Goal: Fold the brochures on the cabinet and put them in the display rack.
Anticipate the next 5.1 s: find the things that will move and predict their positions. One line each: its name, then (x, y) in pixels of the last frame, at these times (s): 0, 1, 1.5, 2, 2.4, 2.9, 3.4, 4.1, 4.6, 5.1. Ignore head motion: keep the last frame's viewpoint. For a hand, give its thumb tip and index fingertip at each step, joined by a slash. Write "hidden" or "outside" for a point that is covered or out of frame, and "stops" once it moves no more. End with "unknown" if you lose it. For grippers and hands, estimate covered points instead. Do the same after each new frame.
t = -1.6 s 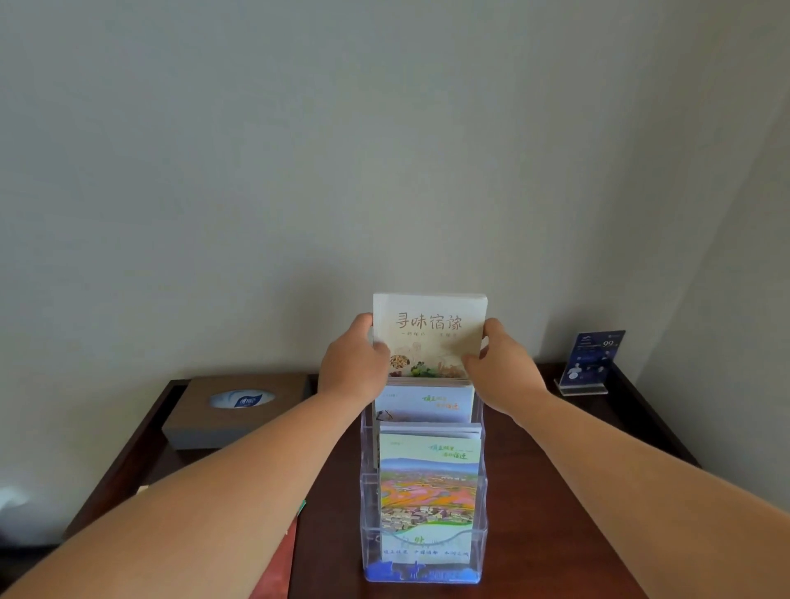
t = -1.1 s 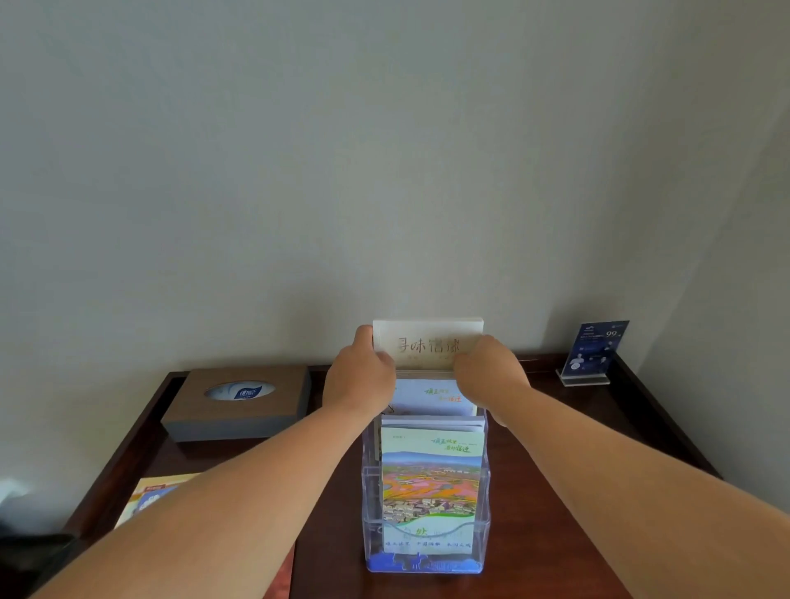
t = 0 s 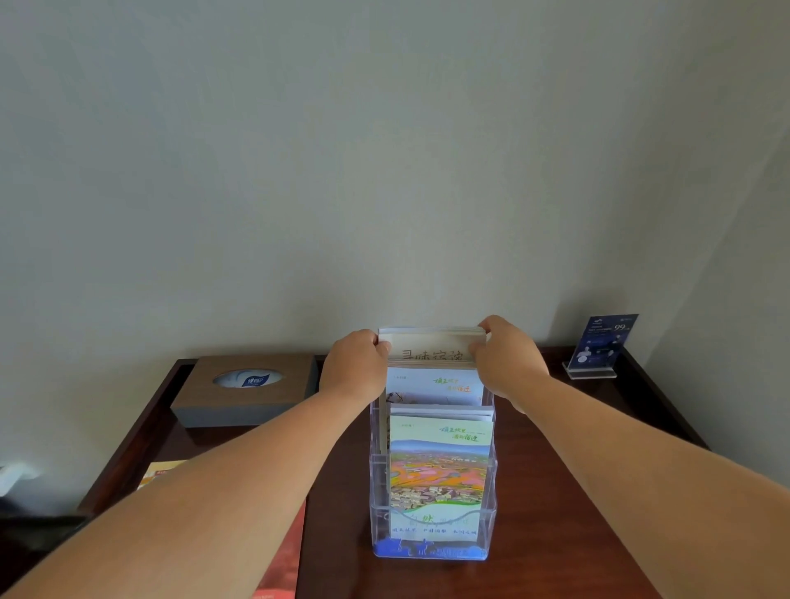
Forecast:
red fire safety brochure: (284, 556) (284, 556) (284, 556) (284, 556) (284, 556) (284, 556) (283, 528) (310, 456) (317, 454) (306, 454)
blue and green cartoon map brochure: (151, 522) (151, 522) (151, 522) (151, 522) (151, 522) (151, 522) (146, 534) (159, 526) (89, 526) (89, 526)
left hand: (380, 335)/(375, 358) (381, 335)/(377, 362) (340, 343)/(343, 360) (239, 431)/(249, 418) (199, 523)/(203, 501) (163, 529)/(138, 527) (136, 543)/(137, 508) (167, 521)/(155, 496) (279, 426)/(286, 409) (255, 421)/(269, 425)
right hand: (481, 342)/(479, 337) (486, 340)/(481, 336) (429, 317)/(421, 274) (255, 448)/(264, 414) (253, 522)/(255, 520) (215, 557)/(218, 553) (278, 531)/(308, 513) (329, 437)/(333, 420) (301, 432)/(295, 434) (289, 453)/(268, 435)

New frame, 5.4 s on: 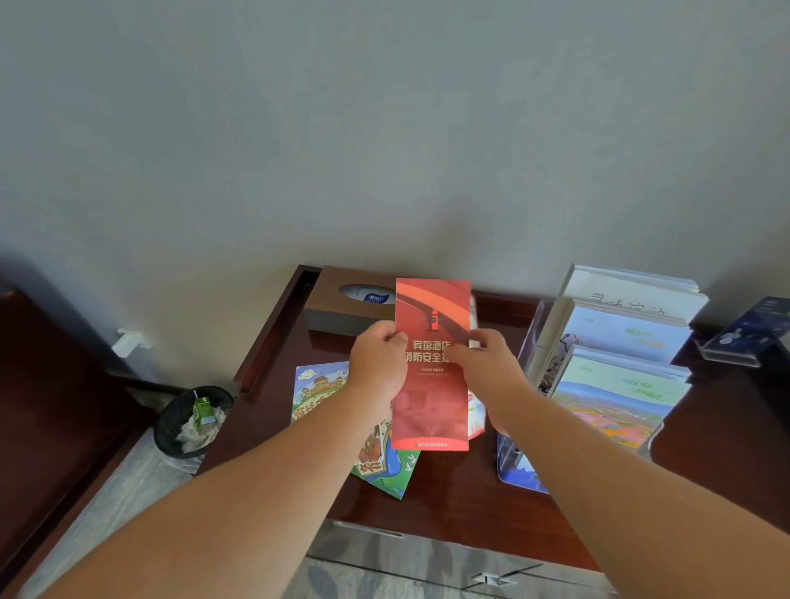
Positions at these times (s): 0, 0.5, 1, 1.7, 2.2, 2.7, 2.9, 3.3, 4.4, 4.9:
red fire safety brochure: (432, 364) (435, 372) (515, 335) (631, 358) (731, 416) (681, 497) (673, 515) (683, 498) (682, 500) (745, 379)
left hand: (398, 335)/(414, 336) (407, 348)/(417, 337) (488, 307)/(505, 310) (621, 332)/(644, 345) (732, 382)/(742, 387) (688, 449)/(669, 414) (731, 468)/(717, 426) (745, 527)/(704, 473) (690, 466)/(699, 474) (754, 341)/(758, 347)
right hand: (446, 350)/(456, 335) (457, 356)/(445, 343) (549, 326)/(548, 323) (696, 352)/(686, 351) (789, 426)/(779, 429) (741, 512)/(752, 476) (716, 518)/(735, 447) (712, 514)/(735, 449) (710, 535)/(735, 465) outside

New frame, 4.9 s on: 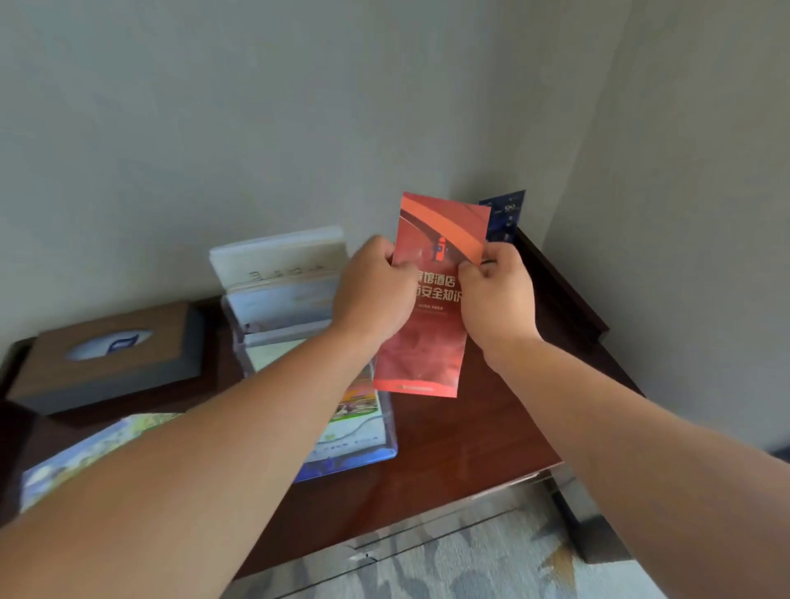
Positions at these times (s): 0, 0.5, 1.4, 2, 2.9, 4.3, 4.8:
red fire safety brochure: (432, 296) (309, 341) (329, 402) (313, 406) (283, 407) stops
green illustrated brochure sleeve: (151, 422) (151, 422) (151, 422) (151, 422) (151, 422) (136, 421) (94, 482)
left hand: (401, 264)/(400, 271) (259, 335)/(245, 360) (278, 388)/(278, 399) (245, 390)/(243, 402) (108, 552)/(100, 497) (120, 534)/(93, 491) (107, 520)/(91, 456)
right hand: (469, 260)/(467, 252) (345, 305)/(343, 303) (363, 367)/(364, 372) (326, 379)/(335, 386) (154, 502)/(191, 430) (175, 358)/(183, 363) (153, 446)/(159, 452)

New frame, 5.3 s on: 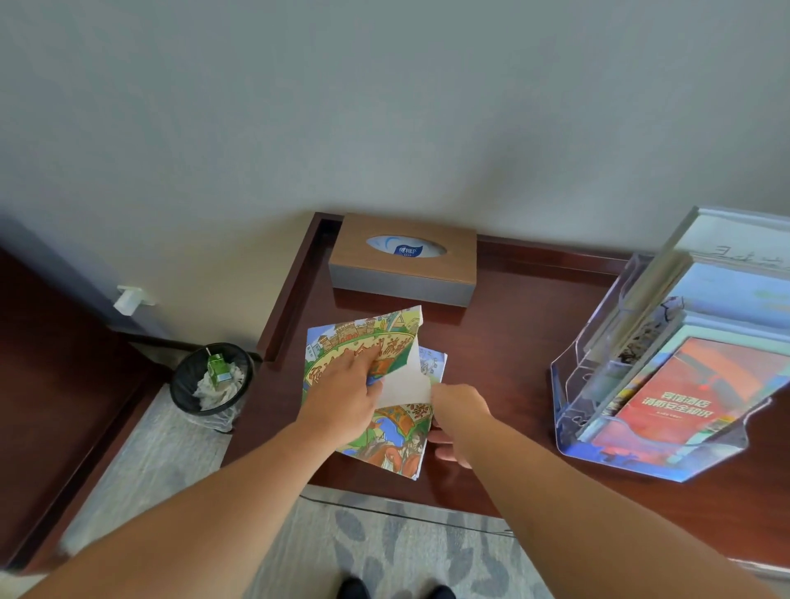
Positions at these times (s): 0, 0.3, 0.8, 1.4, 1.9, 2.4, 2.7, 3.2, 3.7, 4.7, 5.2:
green illustrated brochure sleeve: (367, 361) (367, 370) (367, 367) (368, 366) (365, 362) (361, 362) (371, 369) (372, 367) (386, 375) (414, 390) (417, 395)
blue and green cartoon map brochure: (390, 438) (383, 440) (389, 437) (490, 376) (493, 384) (481, 400) (446, 406) (443, 440) (442, 430) (470, 438) (486, 430)
left hand: (379, 371)/(374, 340) (380, 379)/(376, 351) (381, 373)/(376, 350) (384, 375)/(377, 354) (380, 360)/(381, 348) (380, 364)/(375, 347) (390, 376)/(385, 357) (393, 376)/(392, 349) (406, 386)/(403, 353) (434, 422)/(432, 373) (439, 424)/(436, 374)
right hand: (433, 390)/(429, 400) (430, 377)/(419, 395) (427, 432)/(421, 403) (537, 404)/(519, 378) (549, 389)/(528, 377) (535, 385)/(514, 381) (491, 375)/(478, 362) (503, 397)/(469, 388) (488, 395)/(476, 381) (478, 371)/(464, 363) (475, 364)/(469, 360)

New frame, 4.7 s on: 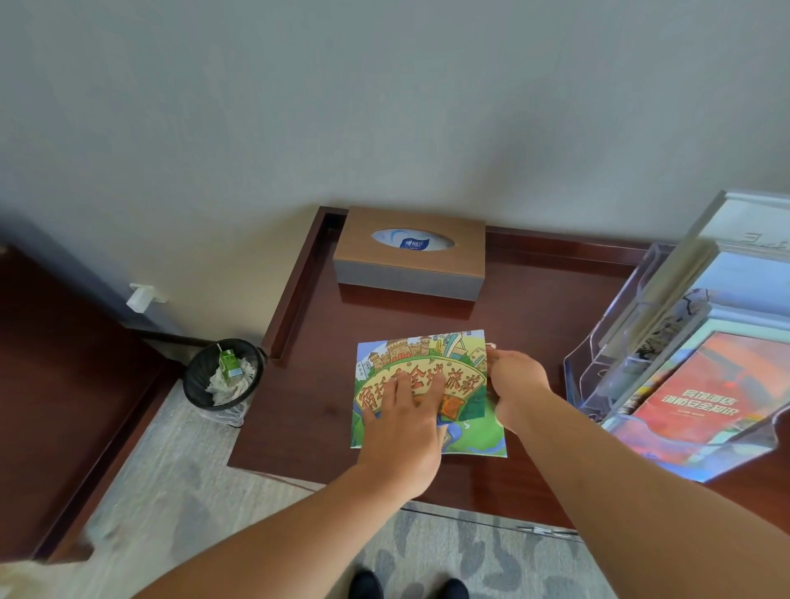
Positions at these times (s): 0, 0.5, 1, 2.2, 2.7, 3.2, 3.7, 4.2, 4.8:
green illustrated brochure sleeve: (420, 387) (422, 392) (441, 374) (440, 407) (436, 401) (436, 401) (427, 402) (468, 368) outside
blue and green cartoon map brochure: (476, 437) (494, 429) hidden hidden hidden hidden hidden hidden hidden
left hand: (440, 420)/(438, 369) (446, 421)/(442, 370) (420, 363)/(393, 321) (413, 384)/(400, 330) (450, 404)/(431, 358) (427, 409)/(414, 359) (390, 354)/(368, 333) (449, 289)/(449, 299) (646, 263)/(674, 268)
right hand: (486, 367)/(471, 358) (483, 359)/(477, 355) (495, 351)/(481, 341) (451, 416)/(472, 346) (446, 416)/(465, 363) (443, 399)/(456, 354) (436, 402)/(445, 356) (510, 343)/(526, 307) outside

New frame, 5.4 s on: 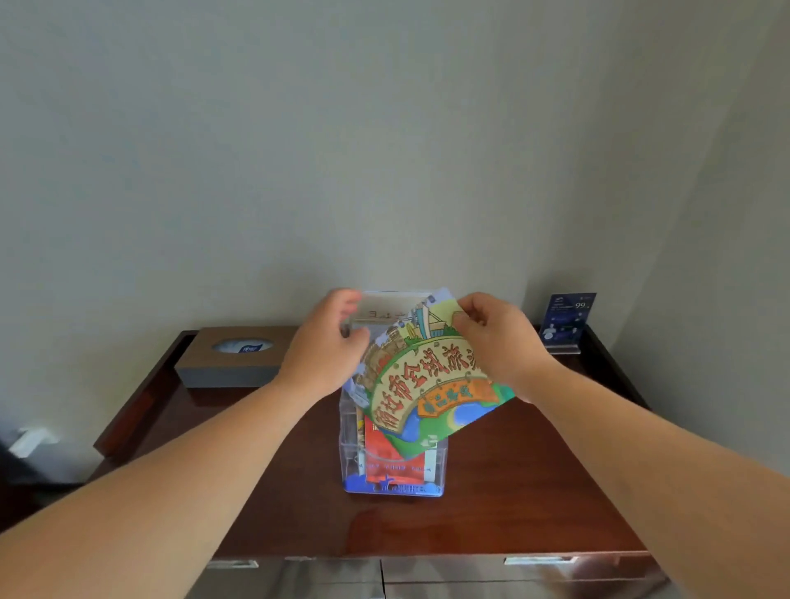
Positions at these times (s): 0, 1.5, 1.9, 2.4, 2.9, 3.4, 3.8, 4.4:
green illustrated brochure sleeve: (426, 374) (392, 432) stops
left hand: (363, 327)/(362, 296) (345, 381)/(347, 388) (344, 383)/(345, 389) (327, 392)/(335, 383) (347, 377)/(358, 376) (353, 371)/(360, 385) (345, 362)/(352, 379) (332, 378)/(345, 399)
right hand: (457, 314)/(450, 320) (443, 380)/(440, 392) (446, 384)/(441, 384) (442, 401)/(448, 379) (423, 402)/(432, 381) (420, 395)/(425, 383) (420, 388)/(433, 371) (449, 380)/(433, 393)

